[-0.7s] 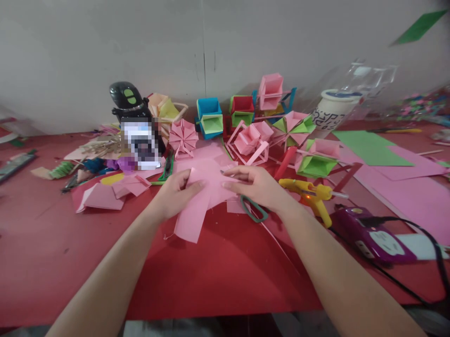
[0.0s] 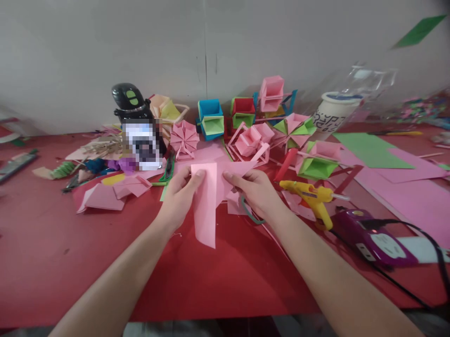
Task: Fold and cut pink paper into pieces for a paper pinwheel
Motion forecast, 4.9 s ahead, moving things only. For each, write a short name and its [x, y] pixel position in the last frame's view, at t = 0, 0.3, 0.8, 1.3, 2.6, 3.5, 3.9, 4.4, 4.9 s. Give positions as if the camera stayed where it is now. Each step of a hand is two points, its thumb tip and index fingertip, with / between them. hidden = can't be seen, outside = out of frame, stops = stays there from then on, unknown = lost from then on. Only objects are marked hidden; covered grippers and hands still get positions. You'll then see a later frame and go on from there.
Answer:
pink paper sheet with pointed corner: [214, 184] [217, 186] [220, 189] [220, 193] [221, 199] stops
left hand: [204, 172]/[206, 176] [206, 170]/[207, 177] [207, 172]/[208, 174] [206, 175]/[204, 176] [207, 178]/[209, 176] [207, 180]/[210, 177] [207, 181]/[211, 178] [210, 184]/[211, 181] [207, 180]/[208, 180]
right hand: [225, 174]/[229, 181] [223, 179]/[222, 178] [223, 177]/[224, 181] [222, 181]/[227, 190] [219, 182]/[218, 185] [217, 182]/[216, 185] [218, 181]/[221, 189] [217, 183]/[220, 190] [214, 188]/[215, 191]

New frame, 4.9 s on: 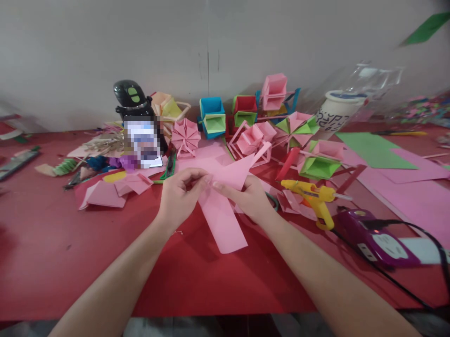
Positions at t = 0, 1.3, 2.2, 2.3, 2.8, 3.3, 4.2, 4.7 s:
pink paper sheet with pointed corner: [222, 198] [225, 191] [227, 186] [227, 186] [231, 180] [233, 179] [244, 171] [244, 171]
left hand: [209, 178]/[210, 178] [212, 175]/[209, 173] [217, 180]/[213, 182] [218, 181]/[213, 184] [226, 187]/[230, 189] [229, 188]/[227, 197] [238, 203]/[231, 205] [239, 204]/[227, 209]
right hand: [215, 186]/[216, 189] [224, 177]/[226, 184] [229, 172]/[235, 185] [230, 172]/[237, 185] [235, 168]/[238, 177] [237, 165]/[240, 177] [250, 157]/[250, 166] [249, 158]/[249, 165]

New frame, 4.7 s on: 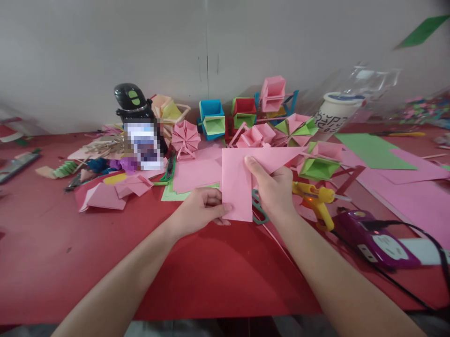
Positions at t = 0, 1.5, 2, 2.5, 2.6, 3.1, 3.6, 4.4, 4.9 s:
pink paper sheet with pointed corner: [243, 173] [227, 185] [224, 187] [223, 188] [221, 188] [206, 217] [208, 231] [204, 231] [212, 228]
left hand: [238, 206]/[227, 211] [221, 185]/[213, 192] [213, 177]/[211, 185] [210, 175]/[207, 182] [208, 174]/[206, 181] [209, 189]/[208, 195] [218, 204]/[214, 211] [216, 206]/[212, 213] [217, 203]/[216, 207]
right hand: [248, 160]/[248, 167] [229, 174]/[238, 187] [226, 176]/[231, 187] [226, 177]/[227, 183] [224, 181]/[226, 183] [226, 183]/[219, 185] [222, 204]/[221, 207] [232, 197]/[233, 201] [222, 202]/[224, 205]

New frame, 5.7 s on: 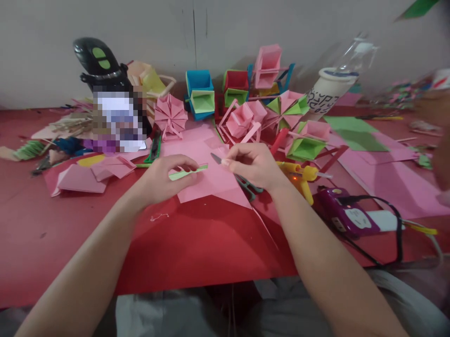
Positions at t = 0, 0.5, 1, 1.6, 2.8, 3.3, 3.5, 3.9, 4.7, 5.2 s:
pink paper sheet with pointed corner: [214, 184] [212, 190] [228, 175] [215, 159] [230, 211] [206, 190] [206, 190] [203, 185] [207, 187] [208, 176]
left hand: [199, 175]/[199, 173] [208, 170]/[209, 173] [192, 172]/[186, 176] [177, 161]/[182, 142] [209, 181]/[210, 189] [184, 163]/[183, 169] [183, 163]/[182, 168] [178, 161]/[177, 166] [193, 166]/[195, 165] [182, 166]/[184, 170]
right hand: [223, 163]/[228, 167] [215, 169]/[219, 173] [241, 144]/[242, 151] [240, 141]/[241, 146] [218, 187]/[215, 190] [227, 176]/[228, 180] [229, 174]/[230, 178] [229, 171]/[231, 176] [215, 171]/[216, 177] [221, 165]/[220, 172]

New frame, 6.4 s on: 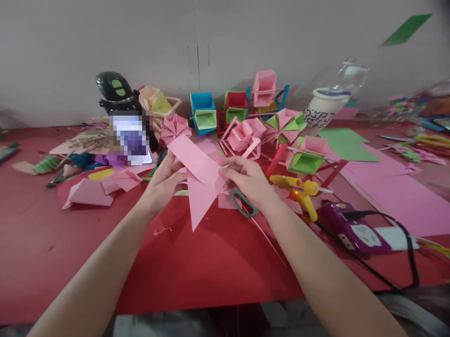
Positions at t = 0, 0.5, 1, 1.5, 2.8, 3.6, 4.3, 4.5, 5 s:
pink paper sheet with pointed corner: [200, 178] [193, 195] [204, 200] [199, 208] stops
left hand: [188, 177]/[191, 149] [192, 183]/[204, 171] [199, 190]/[206, 173] [193, 190]/[202, 178] [194, 192]/[205, 179] [198, 188]/[203, 178] stops
right hand: [221, 170]/[220, 166] [209, 179]/[213, 183] [220, 175]/[222, 181] [216, 181]/[215, 183] [218, 185]/[213, 184] [215, 181]/[211, 186] [219, 185]/[214, 191] [219, 186]/[215, 192] [220, 186]/[217, 194]

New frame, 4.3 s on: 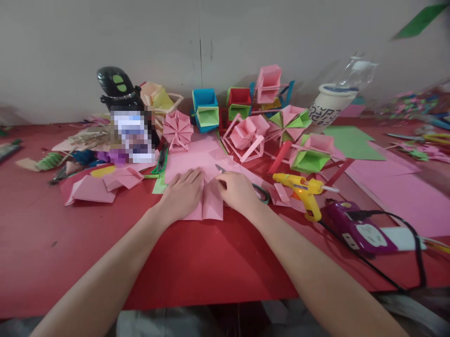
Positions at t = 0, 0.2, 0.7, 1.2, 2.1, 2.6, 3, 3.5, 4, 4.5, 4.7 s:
pink paper sheet with pointed corner: [200, 202] [200, 202] [200, 202] [197, 197] [198, 191] [198, 190] [198, 191] [193, 195] [193, 197] [188, 189] [187, 191]
rectangular pink paper strip: hidden hidden hidden hidden hidden hidden hidden [214, 182] [229, 163] [226, 177] [224, 178]
left hand: [200, 186]/[204, 173] [200, 186]/[205, 173] [201, 186]/[206, 173] [196, 183]/[200, 169] [196, 183]/[203, 170] [196, 184]/[204, 170] [196, 184]/[204, 169] [197, 183]/[205, 170] [197, 180]/[202, 172] [183, 183]/[179, 180] [184, 184]/[178, 180]
right hand: [221, 183]/[216, 189] [221, 183]/[217, 190] [222, 184]/[220, 192] [214, 182]/[211, 178] [218, 182]/[215, 184] [211, 185]/[211, 176] [218, 191]/[211, 188] [221, 192]/[214, 191] [237, 170]/[226, 162] [223, 180]/[223, 171] [226, 185]/[223, 177]

